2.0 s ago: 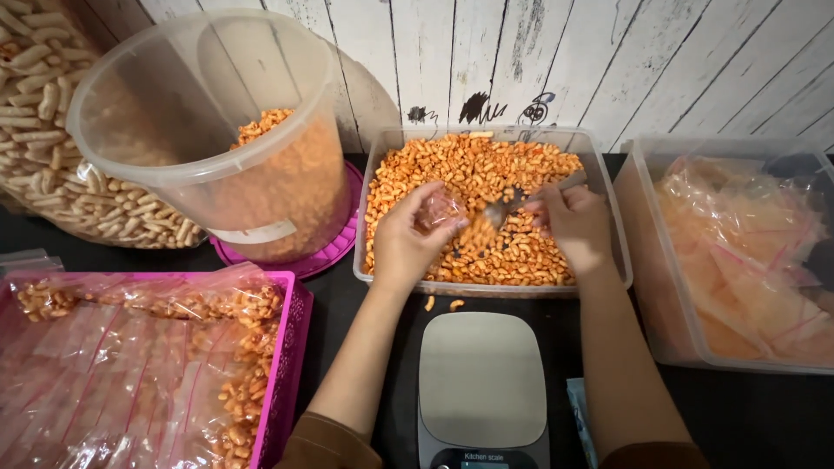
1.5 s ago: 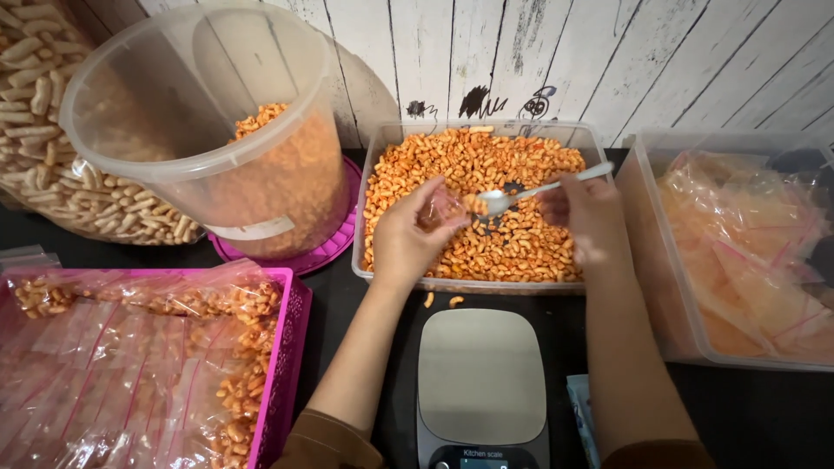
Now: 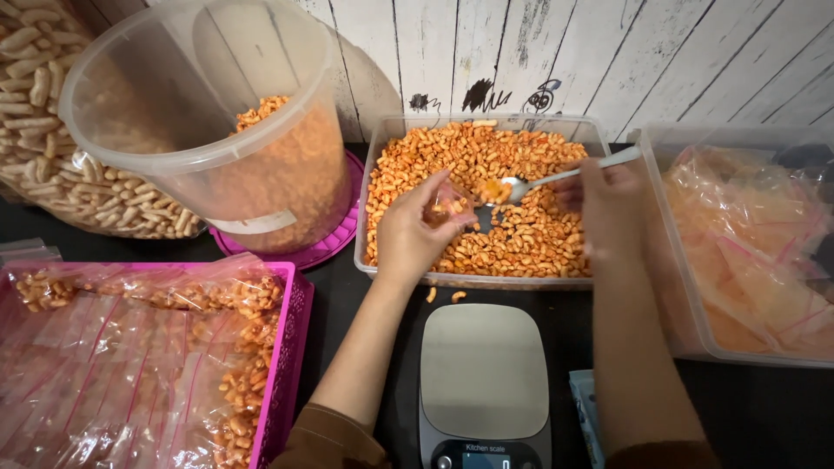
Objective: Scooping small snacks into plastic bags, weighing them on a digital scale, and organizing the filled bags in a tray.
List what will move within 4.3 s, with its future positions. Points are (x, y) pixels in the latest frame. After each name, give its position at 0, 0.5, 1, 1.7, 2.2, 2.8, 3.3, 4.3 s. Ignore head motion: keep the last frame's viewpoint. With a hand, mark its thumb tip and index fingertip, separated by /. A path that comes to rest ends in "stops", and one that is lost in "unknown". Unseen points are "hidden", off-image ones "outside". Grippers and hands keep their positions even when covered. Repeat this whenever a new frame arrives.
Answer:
metal spoon: (563, 175) (501, 185) (549, 179) (537, 192) (542, 163) (494, 247) stops
small clear zip bag: (450, 205) (449, 207) (444, 201) (443, 202) (444, 204) (421, 211) (491, 325) (487, 362)
left hand: (479, 225)/(452, 173) (476, 229)/(455, 172) (476, 219)/(445, 171) (475, 220)/(444, 170) (480, 223)/(447, 173) (399, 166)/(428, 155) (502, 296)/(503, 275) (391, 288)/(390, 285)
right hand: (587, 168)/(572, 170) (500, 181)/(488, 184) (576, 165)/(565, 176) (557, 179)/(544, 183) (566, 152)/(550, 156) (509, 269)/(494, 250) (514, 299)/(523, 276) (579, 310)/(591, 294)

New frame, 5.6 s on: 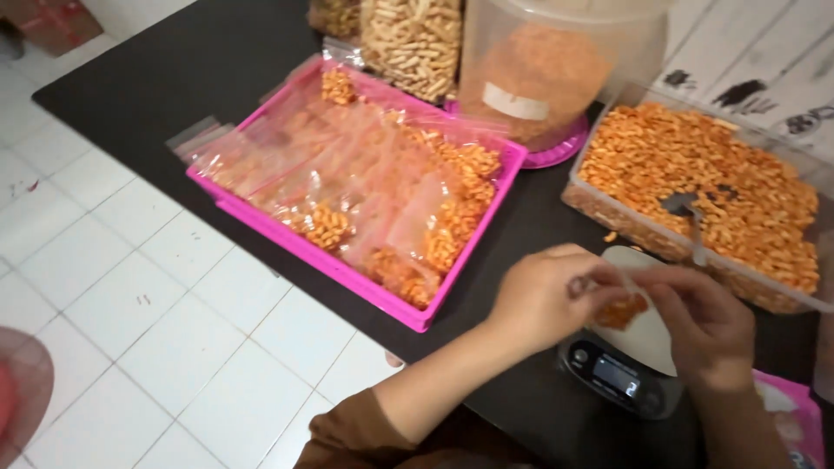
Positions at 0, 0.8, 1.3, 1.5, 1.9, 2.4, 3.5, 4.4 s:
small clear zip bag: (622, 300) (332, 226) (348, 221) (348, 221) (348, 221) hidden hidden hidden
small clear zip bag: hidden hidden hidden hidden hidden hidden outside (816, 241)
left hand: (627, 292)/(625, 285) (318, 238)/(302, 233) (311, 219)/(264, 208) (402, 219)/(372, 198) (738, 286)/(739, 246) outside outside (826, 221)/(819, 207)
right hand: (655, 283)/(646, 279) (351, 233)/(347, 193) (362, 238)/(357, 221) (438, 219)/(433, 206) (762, 278)/(778, 268) outside outside outside

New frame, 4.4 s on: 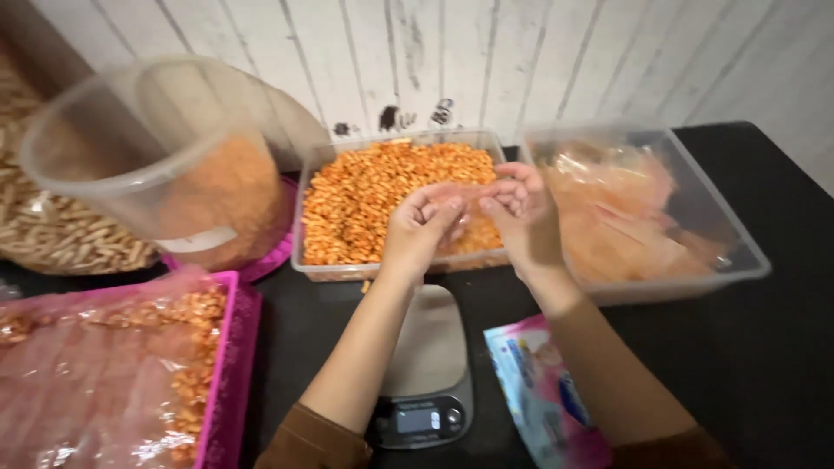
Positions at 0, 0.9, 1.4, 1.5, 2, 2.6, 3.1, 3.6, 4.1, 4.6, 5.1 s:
metal spoon: (407, 243) (407, 243) (407, 243) (407, 243) (436, 193) (454, 182) (433, 161) (412, 176) (430, 200) (458, 177) (429, 166)
small clear zip bag: (469, 215) (390, 211) (395, 202) (384, 199) (378, 200) (379, 199) (385, 197) (379, 202) (376, 198) (378, 199) (382, 202)
left hand: (459, 202)/(455, 190) (403, 218)/(384, 217) (408, 218)/(390, 182) (403, 210)/(381, 177) (393, 213)/(369, 176) (399, 210)/(371, 176) (405, 216)/(377, 177) (399, 210)/(381, 178) (394, 204)/(372, 176) (396, 205)/(369, 173) (403, 215)/(375, 177)
right hand: (482, 200)/(500, 166) (401, 210)/(391, 204) (414, 194)/(402, 185) (427, 209)/(406, 205) (436, 179)/(436, 186) (464, 169)/(457, 178) (443, 152)/(435, 157) (414, 167)/(407, 176) (436, 189)/(430, 196) (469, 164)/(464, 170) (436, 156)/(431, 159)

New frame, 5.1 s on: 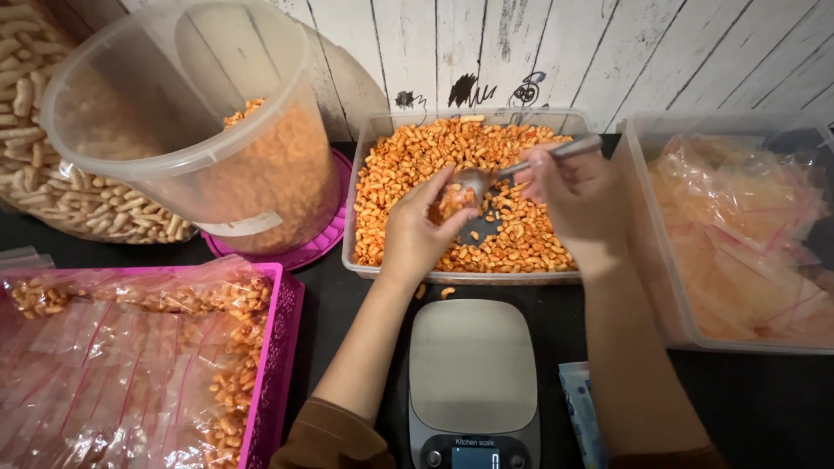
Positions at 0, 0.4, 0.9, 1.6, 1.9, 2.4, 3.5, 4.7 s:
metal spoon: (528, 165) (537, 177) (511, 203) (544, 161) (511, 174) (494, 175) (498, 246) (498, 246)
small clear zip bag: (455, 199) (451, 196) (448, 197) (457, 194) (453, 200) (452, 194) (465, 339) (471, 367)
left hand: (479, 218)/(451, 168) (478, 210)/(448, 165) (474, 209)/(444, 166) (479, 214)/(452, 168) (483, 214)/(458, 167) (445, 189)/(436, 166) (471, 299)/(465, 280) (386, 301)/(390, 292)
right hand: (540, 154)/(531, 156) (556, 168)/(545, 180) (519, 190)/(511, 196) (563, 154)/(548, 158) (521, 167)/(510, 172) (510, 171)/(502, 169) (489, 299)/(488, 285) (563, 305)/(561, 289)

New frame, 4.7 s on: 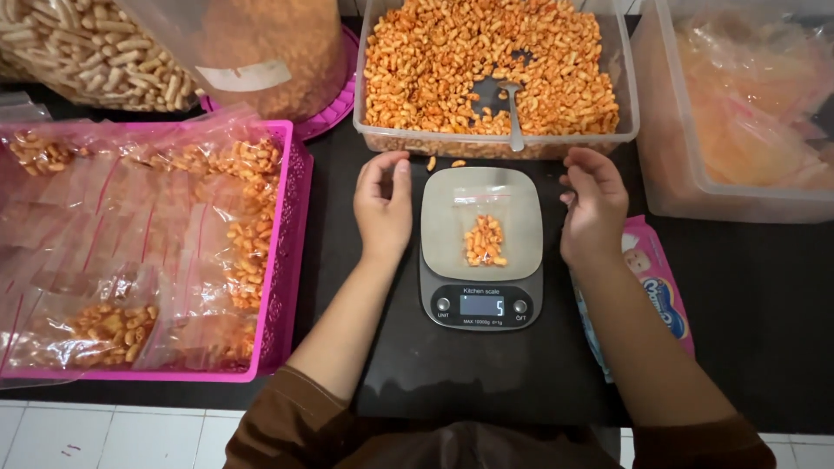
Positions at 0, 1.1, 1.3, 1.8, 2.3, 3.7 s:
small clear zip bag: (482, 228) (349, 291) (187, 327) (93, 341) (75, 355) hidden
left hand: (401, 163)/(405, 154) (336, 289)/(333, 272) (194, 333)/(181, 326) (98, 347)/(78, 344) (86, 332)/(32, 336) (732, 132)/(728, 123)
right hand: (574, 170)/(574, 154) (386, 273)/(375, 256) (236, 301)/(211, 292) (149, 334)/(141, 297) (180, 309)/(167, 305) (782, 148)/(758, 124)

